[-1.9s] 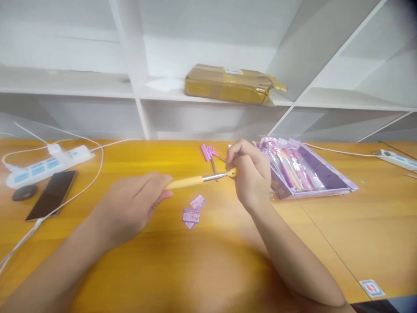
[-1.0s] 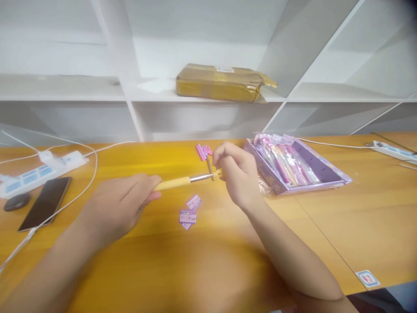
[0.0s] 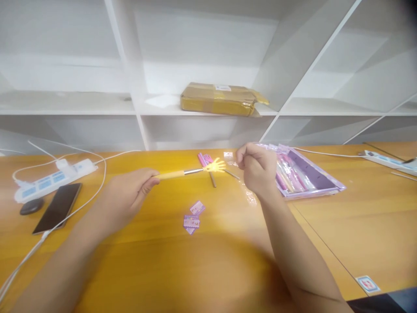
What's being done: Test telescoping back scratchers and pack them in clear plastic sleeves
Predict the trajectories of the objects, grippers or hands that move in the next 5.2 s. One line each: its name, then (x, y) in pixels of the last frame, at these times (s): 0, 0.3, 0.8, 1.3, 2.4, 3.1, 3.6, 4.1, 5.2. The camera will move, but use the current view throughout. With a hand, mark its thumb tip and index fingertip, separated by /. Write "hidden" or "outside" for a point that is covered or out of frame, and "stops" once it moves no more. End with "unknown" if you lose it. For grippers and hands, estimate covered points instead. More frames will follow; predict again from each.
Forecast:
yellow telescoping back scratcher: (182, 173) (181, 171) (176, 174) (171, 182) (174, 185) (194, 143) (199, 140) (206, 144) (195, 146)
left hand: (156, 181)/(155, 185) (154, 178)/(153, 184) (151, 178)/(149, 187) (159, 189)/(161, 184) (168, 190)/(174, 185) (106, 155)/(102, 148) (99, 154)/(99, 151) (111, 158)/(112, 157) (116, 159)/(116, 158)
right hand: (244, 162)/(239, 164) (235, 155)/(227, 152) (211, 178)/(202, 170) (200, 181)/(197, 179) (196, 184)/(189, 184) (291, 133)/(293, 131) (294, 135)/(296, 130) (294, 139)/(297, 138) (278, 137)/(278, 137)

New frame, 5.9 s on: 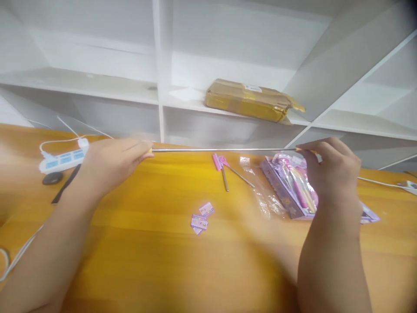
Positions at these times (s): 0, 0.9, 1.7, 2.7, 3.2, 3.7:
yellow telescoping back scratcher: (216, 150) (207, 154) (203, 160) (195, 170) stops
right hand: (300, 148)/(297, 149) (301, 151)/(296, 153) (272, 160)/(277, 162) (248, 170)/(250, 175) (246, 176)/(251, 177) (245, 176)/(249, 180)

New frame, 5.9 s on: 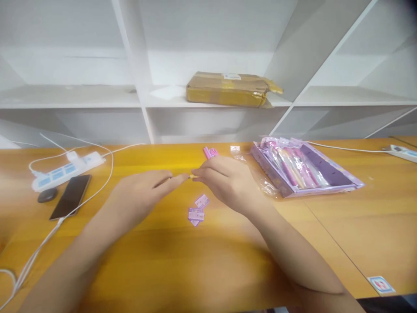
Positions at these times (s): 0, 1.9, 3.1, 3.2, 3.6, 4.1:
yellow telescoping back scratcher: (186, 177) (183, 129) (190, 136) (191, 136) (183, 142) (192, 144)
left hand: (155, 188)/(185, 178) (77, 141)/(80, 136) (97, 142)/(96, 141) (100, 143)/(99, 142) (118, 151)/(113, 153) (125, 154)/(121, 154)
right hand: (198, 177)/(195, 177) (318, 124)/(307, 118) (309, 133)/(298, 131) (309, 133)/(293, 131) (267, 140)/(255, 136) (275, 139)/(263, 136)

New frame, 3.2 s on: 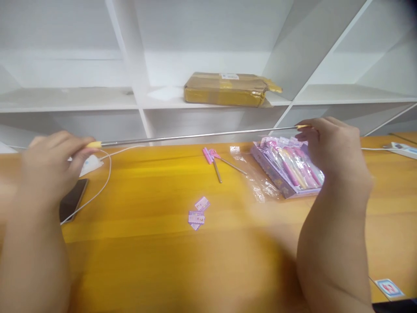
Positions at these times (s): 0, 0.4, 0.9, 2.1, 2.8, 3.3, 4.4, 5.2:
yellow telescoping back scratcher: (189, 136) (181, 143) (191, 144) (200, 144) (187, 156) (180, 161) stops
left hand: (95, 146)/(94, 144) (114, 153)/(110, 155) (122, 156)/(118, 157) (127, 157)/(122, 157) (149, 165)/(144, 165) (152, 168)/(148, 168) (145, 168)/(142, 170) unknown
right hand: (311, 132)/(295, 129) (268, 139)/(256, 135) (276, 138)/(264, 135) (285, 137)/(276, 137) (249, 150)/(239, 150) (238, 152)/(229, 155) (230, 158)/(223, 159) (231, 159)/(223, 159)

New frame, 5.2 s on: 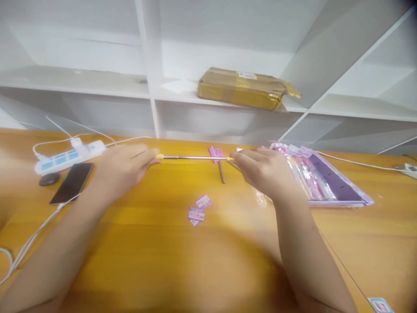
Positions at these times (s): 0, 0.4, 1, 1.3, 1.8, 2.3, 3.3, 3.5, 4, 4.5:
yellow telescoping back scratcher: (186, 157) (185, 159) (184, 172) (185, 173) (185, 173) (187, 173) (187, 178) (184, 174) (180, 156) (198, 137)
right hand: (240, 160)/(231, 160) (238, 158)/(233, 160) (213, 174)/(213, 175) (211, 173)/(207, 175) (207, 176)/(207, 178) (203, 176)/(205, 177) (197, 181)/(202, 183) (200, 177)/(204, 179) (220, 158)/(214, 160) (300, 141)/(290, 141)

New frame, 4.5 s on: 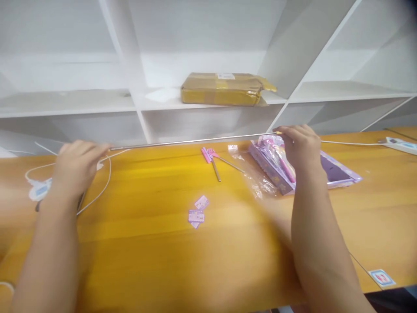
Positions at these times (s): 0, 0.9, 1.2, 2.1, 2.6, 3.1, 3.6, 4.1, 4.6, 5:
yellow telescoping back scratcher: (186, 142) (202, 137) (203, 141) (199, 146) (201, 145) (182, 161) (176, 172) (179, 187) (176, 186) (176, 186)
clear plastic sleeve: (260, 178) (260, 178) (260, 178) (260, 178) (260, 178) (260, 178) (260, 178) (260, 178) (243, 161) (248, 160)
left hand: (99, 152)/(109, 148) (112, 152)/(108, 152) (117, 156)/(114, 156) (115, 156)/(115, 153) (119, 159)/(122, 155) (155, 171)/(155, 171) (168, 179)/(167, 178) (174, 191)/(176, 191) (171, 198)/(182, 188) (171, 196)/(179, 197)
right hand: (282, 132)/(273, 132) (298, 129)/(290, 125) (290, 134)/(284, 130) (282, 140)/(282, 138) (282, 141)/(281, 138) (228, 150)/(227, 153) (200, 167)/(197, 174) (227, 176)/(227, 170) (256, 177)/(261, 175) (245, 175)/(259, 177)

